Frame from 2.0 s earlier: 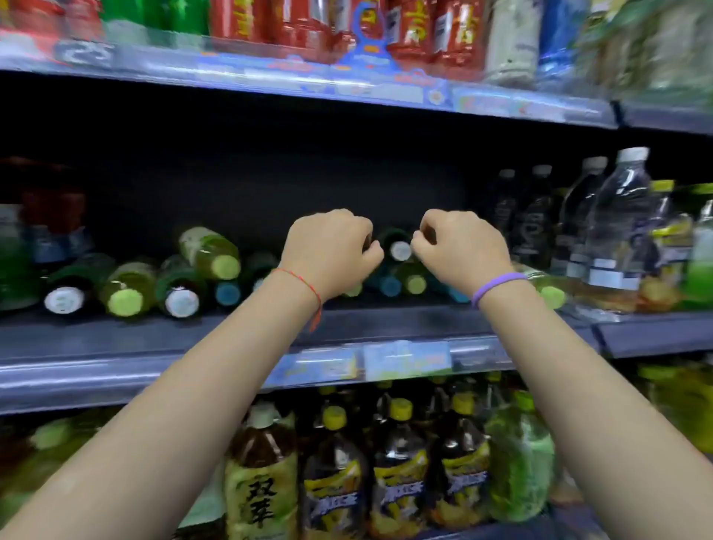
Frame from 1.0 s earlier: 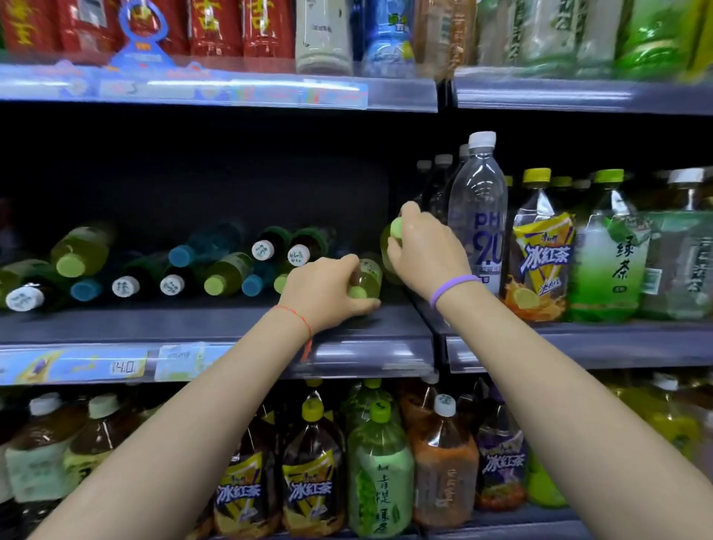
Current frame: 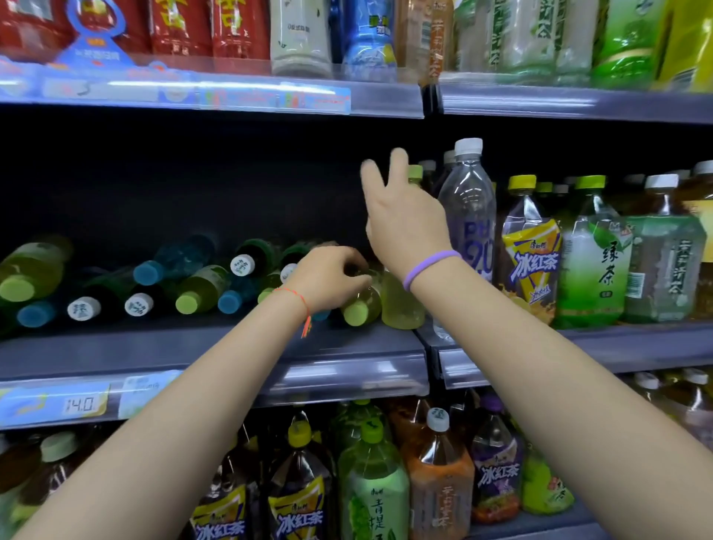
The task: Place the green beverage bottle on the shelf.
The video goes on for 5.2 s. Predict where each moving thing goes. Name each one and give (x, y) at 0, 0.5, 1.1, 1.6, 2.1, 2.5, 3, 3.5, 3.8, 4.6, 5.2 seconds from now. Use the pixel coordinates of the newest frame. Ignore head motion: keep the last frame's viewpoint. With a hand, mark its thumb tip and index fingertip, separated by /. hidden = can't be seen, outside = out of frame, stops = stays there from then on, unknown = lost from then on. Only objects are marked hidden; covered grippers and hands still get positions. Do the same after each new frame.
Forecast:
green plum tea bottle with lime cap: (362, 301) (335, 294) (342, 247) (365, 246) (359, 222) (359, 222) (359, 222) (359, 222) (359, 222) (359, 222) hidden
blue drink bottle: (347, 300) (347, 300) (347, 300) (347, 300) (347, 300) (348, 291) (355, 248) (368, 254) (369, 251) (360, 249) (360, 249)
jasmine tea bottle with white cap: hidden hidden hidden hidden (306, 298) (306, 298) (306, 298) (306, 298) (306, 298) (284, 261) (320, 246)
left hand: (370, 276)/(366, 268) (336, 315)/(341, 286) (358, 298)/(346, 280) (391, 251)/(373, 238) (342, 270)/(348, 271) (331, 306)/(333, 281) (331, 316)/(337, 268) (322, 315)/(332, 267) (322, 318)/(315, 283) (301, 257)/(300, 248) (350, 254)/(337, 237)
right hand: (387, 210)/(378, 170) (344, 309)/(343, 282) (368, 219)/(372, 197) (382, 185)/(376, 177) (348, 227)/(345, 222) (336, 310)/(340, 280) (324, 189)/(351, 174) (344, 208)/(360, 142) (356, 203)/(349, 165) (311, 245)/(305, 237) (322, 176)/(340, 164)

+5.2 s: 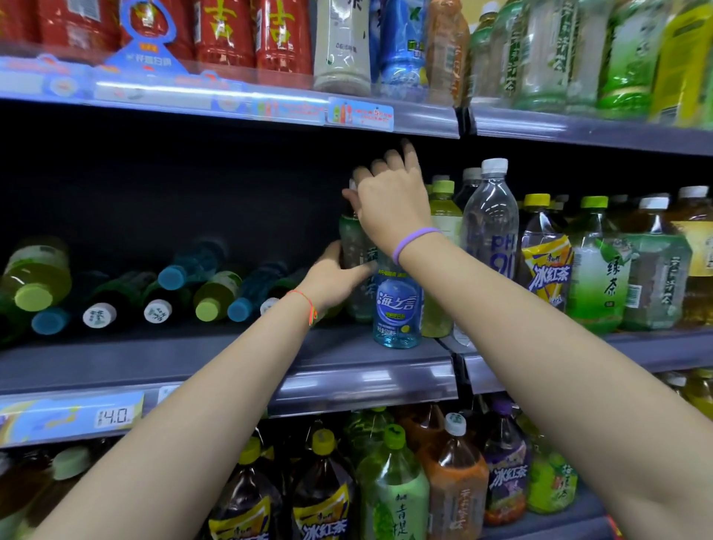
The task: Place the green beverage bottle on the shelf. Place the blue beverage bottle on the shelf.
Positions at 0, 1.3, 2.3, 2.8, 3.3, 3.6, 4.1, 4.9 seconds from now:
jasmine tea bottle with white cap: (358, 256) (352, 229) stops
green plum tea bottle with lime cap: hidden (285, 304) (281, 272) (277, 260) stops
jasmine tea bottle with white cap: hidden hidden hidden (288, 297) (288, 297) (279, 302) (277, 303) (306, 260)
left hand: (374, 263)/(358, 247) (279, 308)/(293, 302) (334, 283)/(324, 267) (272, 286)/(283, 272) (242, 301)/(256, 297) (246, 300)/(259, 284) (240, 304)/(257, 303) (323, 295)/(303, 284)
right hand: (351, 188)/(367, 177) (315, 292)/(300, 281) (312, 235)/(323, 175) (314, 247)/(302, 215) (287, 294)/(262, 278) (290, 310)/(275, 294) (271, 319)/(256, 301) (299, 183)/(316, 176)

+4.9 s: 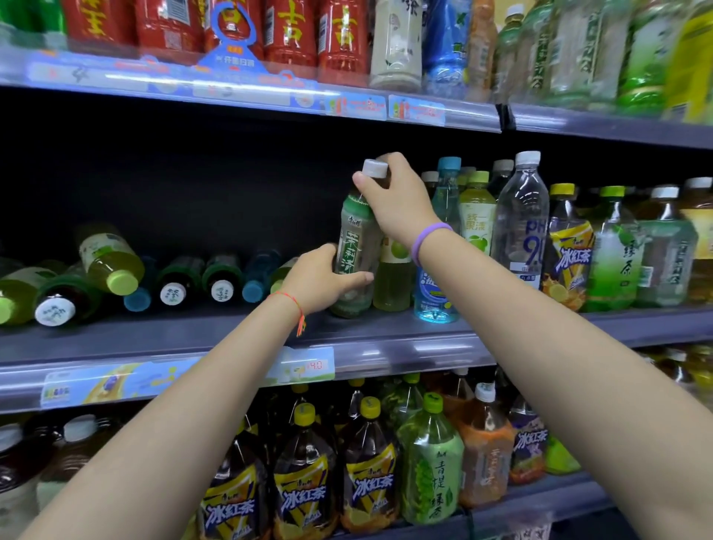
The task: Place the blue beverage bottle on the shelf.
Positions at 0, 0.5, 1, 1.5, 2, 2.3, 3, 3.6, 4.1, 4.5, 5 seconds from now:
jasmine tea bottle with white cap: (360, 243) (388, 248) (398, 239) stops
blue drink bottle: hidden hidden (333, 287) (338, 257) (338, 246) (334, 243) (341, 220) (341, 220) (341, 220) hidden hidden
green plum tea bottle with lime cap: (286, 276) (286, 276) (315, 276) (305, 277) (302, 276) (300, 278) (301, 280) (297, 252) (317, 239) (340, 242) (341, 235)
blue drink bottle: hidden hidden hidden hidden hidden hidden hidden (254, 270) (254, 270) (254, 270) (247, 236)
left hand: (375, 274)/(352, 266) (409, 281)/(375, 272) (310, 301)/(309, 289) (299, 296)/(309, 277) (302, 297)/(313, 285) (295, 298)/(319, 285) (287, 294)/(307, 292) (266, 241)/(271, 227) (278, 292)/(288, 276) (267, 290)/(282, 273) (257, 198)/(246, 189)
right hand: (360, 172)/(371, 166) (370, 226)/(385, 173) (337, 288)/(323, 283) (335, 243)/(317, 223) (341, 185)/(326, 164) (312, 278)/(322, 207) (336, 268)/(319, 253) (287, 273)/(301, 243) (295, 208)/(340, 161) (331, 216)/(339, 159) (257, 280)/(276, 226)

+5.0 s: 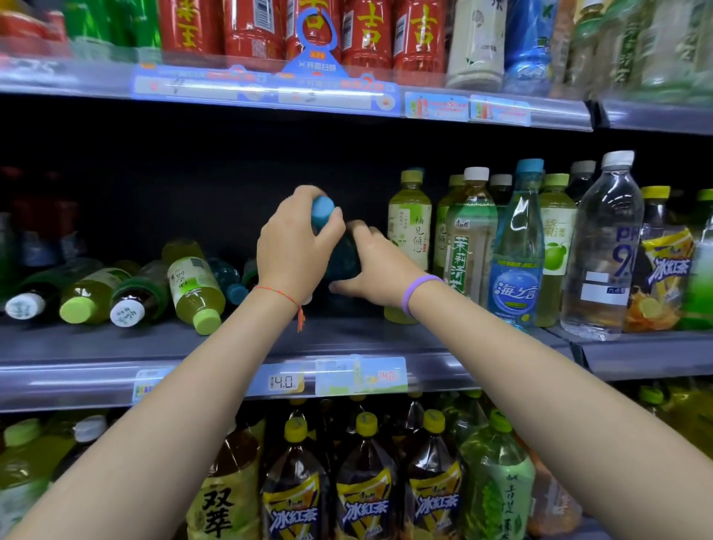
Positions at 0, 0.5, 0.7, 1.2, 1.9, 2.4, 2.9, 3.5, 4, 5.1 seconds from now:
blue drink bottle: (335, 243) (338, 242) (342, 242) (347, 242) (350, 220) stops
jasmine tea bottle with white cap: (300, 279) (300, 279) (300, 279) (297, 283) (293, 287) (311, 250) (361, 248) stops
jasmine tea bottle with white cap: (261, 281) (261, 281) (261, 281) (261, 281) (261, 281) (261, 281) (261, 281) (259, 284) (239, 286) (260, 241)
left hand: (334, 204)/(321, 195) (294, 257)/(309, 255) (298, 282)/(315, 268) (303, 296)/(316, 293) (275, 280)/(297, 270) (331, 278)/(311, 243) (361, 279)/(340, 285) (249, 297)/(244, 288) (244, 297)/(244, 268) (280, 289)/(287, 281)
right hand: (326, 285)/(342, 232) (321, 241)/(361, 226) (325, 238)/(367, 229) (354, 245)/(366, 214) (292, 315)/(291, 312) (313, 185)/(332, 177) (340, 235)/(384, 185) (273, 306)/(260, 292) (269, 297)/(266, 289) (318, 293)/(312, 292)

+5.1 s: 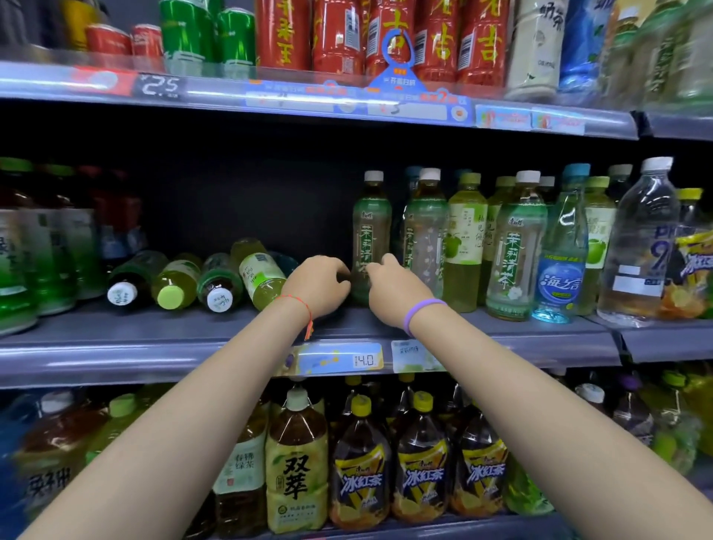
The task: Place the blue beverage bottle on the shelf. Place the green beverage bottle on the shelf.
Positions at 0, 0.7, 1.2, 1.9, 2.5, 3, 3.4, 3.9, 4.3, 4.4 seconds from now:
blue drink bottle: hidden (311, 282) (307, 278) (345, 239) (375, 241) stops
green plum tea bottle with lime cap: hidden (260, 278) (270, 288) (266, 279) (266, 279) (269, 282) (280, 243) (306, 243) (312, 234) (306, 231)
left hand: (347, 280)/(349, 273) (300, 290)/(293, 272) (297, 311)/(294, 281) (366, 274)/(329, 266) (357, 272)/(345, 286) (248, 271)/(270, 263) (280, 266)/(274, 227) (325, 260)/(309, 251) (304, 263)/(297, 254) (283, 253)/(286, 241)
right hand: (383, 283)/(374, 283) (315, 295)/(302, 279) (316, 302)/(308, 294) (343, 159)/(365, 142) (369, 222)/(377, 191) (256, 299)/(285, 273) (278, 230)/(297, 219) (310, 215)/(302, 178) (327, 268)/(308, 253) (319, 270)/(306, 264)

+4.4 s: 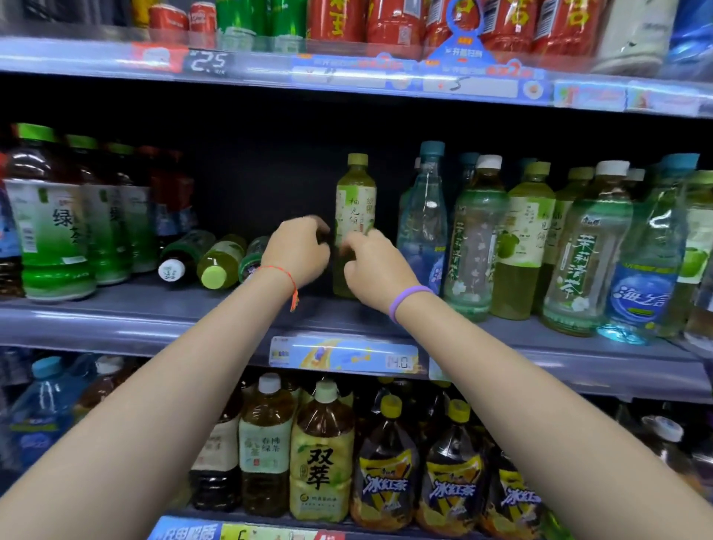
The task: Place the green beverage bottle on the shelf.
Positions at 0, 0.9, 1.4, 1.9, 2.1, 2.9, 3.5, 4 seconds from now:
jasmine tea bottle with white cap: (255, 258) (279, 243) (309, 224) (314, 231) (318, 222) stops
green plum tea bottle with lime cap: (222, 263) (222, 263) (222, 263) (222, 263) (222, 263) (216, 217) (253, 220) (252, 207)
left hand: (321, 241)/(326, 229) (266, 263)/(278, 223) (318, 238)/(303, 217) (297, 246)/(300, 221) (231, 233)/(245, 220) (226, 245)/(214, 211) (235, 249)/(240, 234) (177, 269)/(170, 239)
right hand: (357, 261)/(344, 254) (266, 241)/(287, 230) (287, 154)/(317, 141) (296, 185)/(308, 157) (244, 212)/(248, 208) (179, 170)/(207, 160) (243, 228)/(269, 170) (198, 242)/(195, 241)

